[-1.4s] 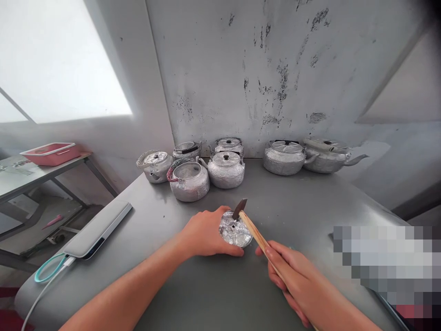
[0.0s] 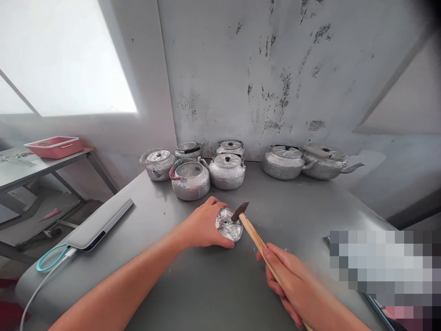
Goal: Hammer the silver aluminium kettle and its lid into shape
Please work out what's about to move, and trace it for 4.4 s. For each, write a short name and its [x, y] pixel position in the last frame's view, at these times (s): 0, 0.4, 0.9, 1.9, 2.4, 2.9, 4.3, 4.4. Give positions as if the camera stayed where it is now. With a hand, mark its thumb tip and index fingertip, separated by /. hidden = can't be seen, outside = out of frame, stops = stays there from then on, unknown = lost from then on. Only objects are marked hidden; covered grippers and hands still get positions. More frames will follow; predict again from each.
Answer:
small hammer with wooden handle: [263, 248] [264, 251] [265, 252] [263, 258] [263, 257] [263, 253] [269, 247] [263, 250]
left hand: [236, 246]/[230, 207] [226, 224]/[218, 209] [228, 214]/[223, 207] [232, 220]/[225, 220] stops
right hand: [264, 248]/[260, 264] [264, 249]/[260, 265] [264, 250]/[256, 263] [262, 255]/[259, 277] [266, 256]/[263, 285] [261, 257]/[279, 289] [270, 250]/[269, 273] [267, 253]/[268, 280]

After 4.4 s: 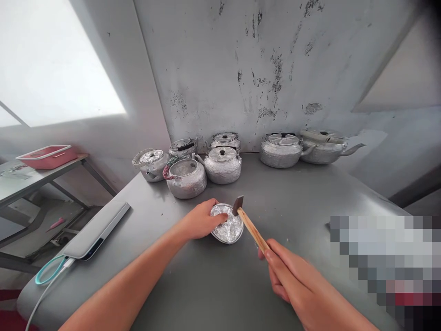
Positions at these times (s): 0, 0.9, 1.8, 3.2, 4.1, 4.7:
left hand: [228, 214]/[222, 215] [223, 226]/[226, 228] [232, 255]/[225, 228] [223, 251]/[222, 229] [225, 230]/[220, 223] [222, 229]/[217, 217]
right hand: [267, 247]/[269, 274] [264, 250]/[273, 281] [260, 252]/[268, 276] [262, 251]/[269, 273] [266, 244]/[270, 270] [262, 247]/[258, 264]

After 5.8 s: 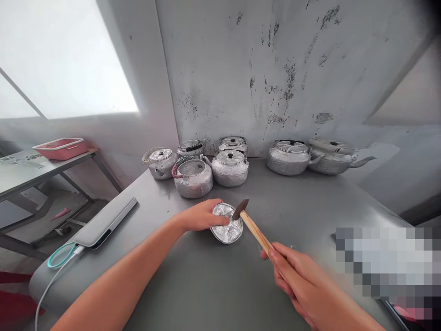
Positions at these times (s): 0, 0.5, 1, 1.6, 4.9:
round silver aluminium kettle lid: [227, 223] [226, 224] [225, 223] [225, 224] [226, 238]
left hand: [231, 222]/[225, 216] [232, 224]/[222, 216] [233, 224]/[223, 216] [233, 224]/[222, 217] [230, 230]/[203, 233]
right hand: [271, 247]/[266, 266] [271, 246]/[264, 268] [272, 243]/[265, 265] [269, 247]/[270, 273] [273, 257]/[281, 287]

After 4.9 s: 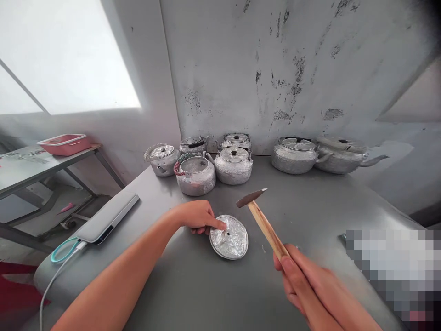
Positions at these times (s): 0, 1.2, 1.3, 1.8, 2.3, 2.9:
small hammer with wooden handle: [275, 244] [261, 254] [263, 247] [266, 247] [267, 246] [261, 253]
right hand: [278, 259]/[287, 289] [271, 268]/[284, 299] [273, 268]/[283, 299] [275, 268]/[284, 296] [278, 265]/[287, 294] [272, 265]/[289, 301]

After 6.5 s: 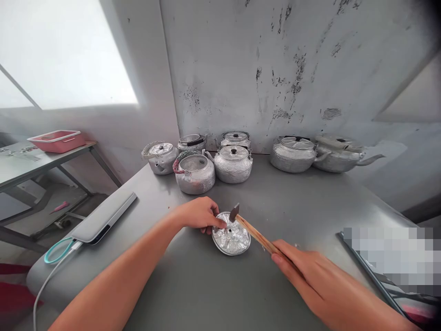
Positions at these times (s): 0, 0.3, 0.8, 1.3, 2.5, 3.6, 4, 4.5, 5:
small hammer with wooden handle: [265, 242] [263, 243] [265, 240] [271, 238] [264, 241] [267, 235] stops
left hand: [228, 229]/[215, 224] [229, 229]/[214, 223] [229, 229]/[214, 223] [228, 218]/[220, 212] [239, 259]/[240, 222] [239, 256]/[238, 203] stops
right hand: [278, 258]/[289, 283] [275, 266]/[282, 277] [274, 254]/[278, 268] [278, 250]/[285, 271] [281, 256]/[287, 272] [278, 253]/[285, 268] [278, 252]/[288, 268] [279, 251]/[287, 266] [278, 254]/[284, 265]

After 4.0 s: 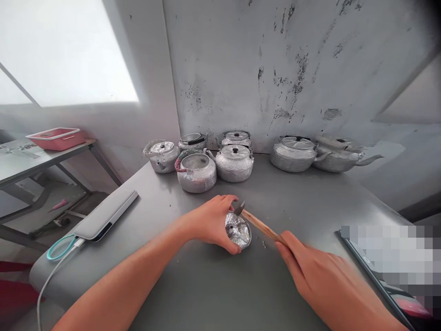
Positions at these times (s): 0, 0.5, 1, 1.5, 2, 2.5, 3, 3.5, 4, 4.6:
small hammer with wooden handle: [269, 233] [270, 232] [268, 234] [268, 233] [274, 232] [269, 237] [270, 241] [271, 239] [266, 241] [267, 238]
left hand: [240, 254]/[241, 204] [240, 254]/[241, 202] [239, 253]/[240, 202] [239, 254]/[241, 202] [240, 254]/[243, 205] [246, 261]/[241, 214] [243, 260]/[229, 220] stops
right hand: [279, 249]/[289, 265] [280, 249]/[288, 263] [280, 251]/[285, 262] [281, 251]/[289, 263] [283, 248]/[295, 267] [287, 251]/[291, 272] [287, 254]/[288, 272] [286, 258]/[287, 282] [286, 263]/[282, 279] [280, 257]/[284, 282]

